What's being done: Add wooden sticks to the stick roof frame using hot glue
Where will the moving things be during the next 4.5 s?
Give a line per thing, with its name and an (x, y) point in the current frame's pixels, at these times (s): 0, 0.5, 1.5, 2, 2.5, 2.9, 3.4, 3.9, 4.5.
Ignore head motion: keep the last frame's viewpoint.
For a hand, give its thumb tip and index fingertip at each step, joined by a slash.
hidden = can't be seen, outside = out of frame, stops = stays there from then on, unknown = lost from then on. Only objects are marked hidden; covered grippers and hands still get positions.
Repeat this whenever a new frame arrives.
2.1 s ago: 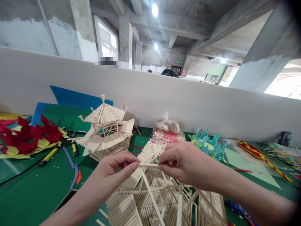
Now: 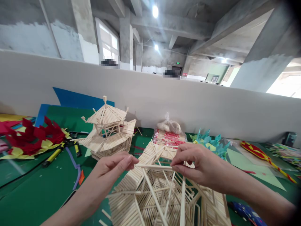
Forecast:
left hand: (132, 158)/(138, 165) (139, 165)/(139, 175) (141, 166)/(139, 176) (141, 165)/(140, 175) (141, 164)/(139, 174) (141, 165)/(139, 174) (141, 166)/(139, 174) (141, 165)/(139, 174) (136, 159)/(139, 168)
right hand: (177, 168)/(173, 174) (178, 168)/(175, 174) (178, 167)/(177, 173) (177, 168)/(177, 174) (178, 166)/(179, 173) (178, 165)/(178, 172) (182, 158)/(184, 170) (178, 168)/(174, 172) (177, 169)/(176, 175)

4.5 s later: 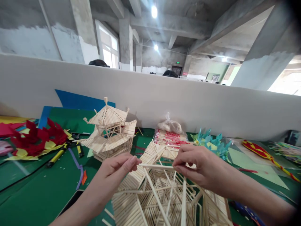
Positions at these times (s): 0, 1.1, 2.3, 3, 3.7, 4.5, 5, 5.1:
thin wooden stick: (158, 166) (159, 167) (168, 167) (169, 166) (169, 166) (169, 166) (165, 166) (165, 166)
left hand: (137, 159)/(141, 168) (143, 164)/(142, 174) (164, 167)/(168, 170) (167, 165)/(167, 170) (166, 165)/(166, 171) (164, 166)/(165, 172) (159, 164)/(158, 171) (159, 164)/(158, 171)

